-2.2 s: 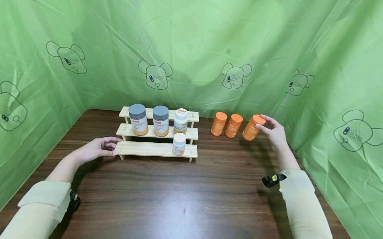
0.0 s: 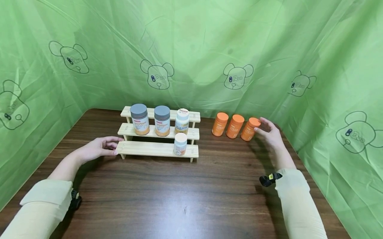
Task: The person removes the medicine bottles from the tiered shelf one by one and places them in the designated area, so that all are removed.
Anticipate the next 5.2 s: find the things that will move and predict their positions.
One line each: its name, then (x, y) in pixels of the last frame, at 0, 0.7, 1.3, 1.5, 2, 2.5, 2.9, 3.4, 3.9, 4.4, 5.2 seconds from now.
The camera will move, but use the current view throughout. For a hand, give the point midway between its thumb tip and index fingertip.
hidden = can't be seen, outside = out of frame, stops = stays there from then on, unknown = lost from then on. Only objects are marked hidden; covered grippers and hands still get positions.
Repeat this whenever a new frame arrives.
right hand: (258, 123) (257, 119) (248, 116) (243, 116) (232, 116) (215, 118) (201, 119) (190, 118) (185, 114) (180, 112) (181, 112)

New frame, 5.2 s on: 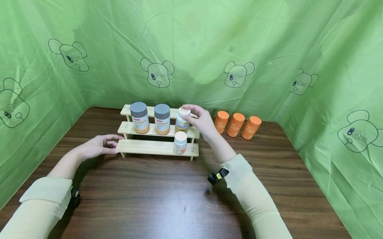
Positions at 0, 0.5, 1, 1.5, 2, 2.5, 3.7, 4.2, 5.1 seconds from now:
white bottle with yellow and blue label: (183, 119) (188, 121) (195, 122) (207, 124) (218, 127) (220, 132) (219, 136) stops
right hand: (181, 110) (187, 111) (196, 111) (208, 114) (220, 118) (223, 123) (222, 128) (222, 128) (224, 125)

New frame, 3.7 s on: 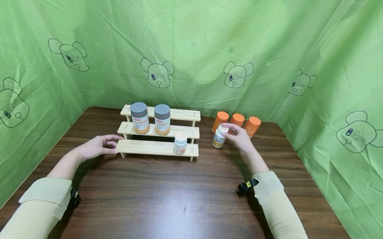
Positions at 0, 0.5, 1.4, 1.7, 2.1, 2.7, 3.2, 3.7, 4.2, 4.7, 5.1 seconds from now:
right hand: (221, 129) (221, 128) (223, 125) (224, 122) (222, 117) (214, 110) (201, 103) (187, 102) (173, 103) (163, 106) (159, 108)

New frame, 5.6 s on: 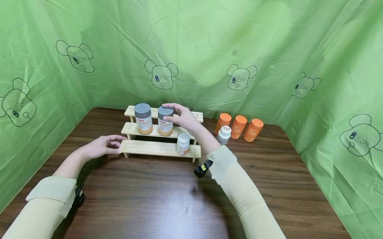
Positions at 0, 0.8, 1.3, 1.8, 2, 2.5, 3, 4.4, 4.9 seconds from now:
gray-lidded supplement jar: (166, 121) (165, 121) (169, 118) (175, 117) (179, 116) (189, 114) (200, 115) (232, 122) (244, 125)
right hand: (161, 111) (161, 111) (165, 108) (171, 107) (175, 106) (186, 103) (199, 104) (234, 112) (247, 117)

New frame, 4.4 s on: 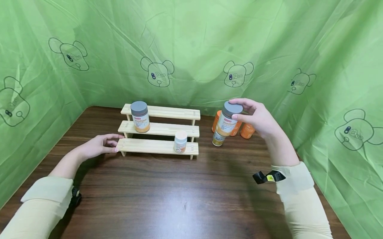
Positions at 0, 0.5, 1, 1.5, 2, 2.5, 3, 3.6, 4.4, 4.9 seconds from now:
gray-lidded supplement jar: (229, 119) (242, 122) (245, 129) (243, 133) (238, 135) stops
right hand: (230, 109) (243, 114) (248, 121) (247, 125) (241, 127) (239, 129) (238, 129) (239, 129) (243, 122) (242, 115)

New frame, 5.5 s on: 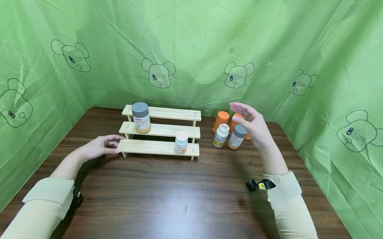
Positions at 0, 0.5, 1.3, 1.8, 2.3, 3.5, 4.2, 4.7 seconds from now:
right hand: (233, 110) (219, 107) (187, 106) (170, 106) (157, 108) (141, 107) (136, 108) (136, 107)

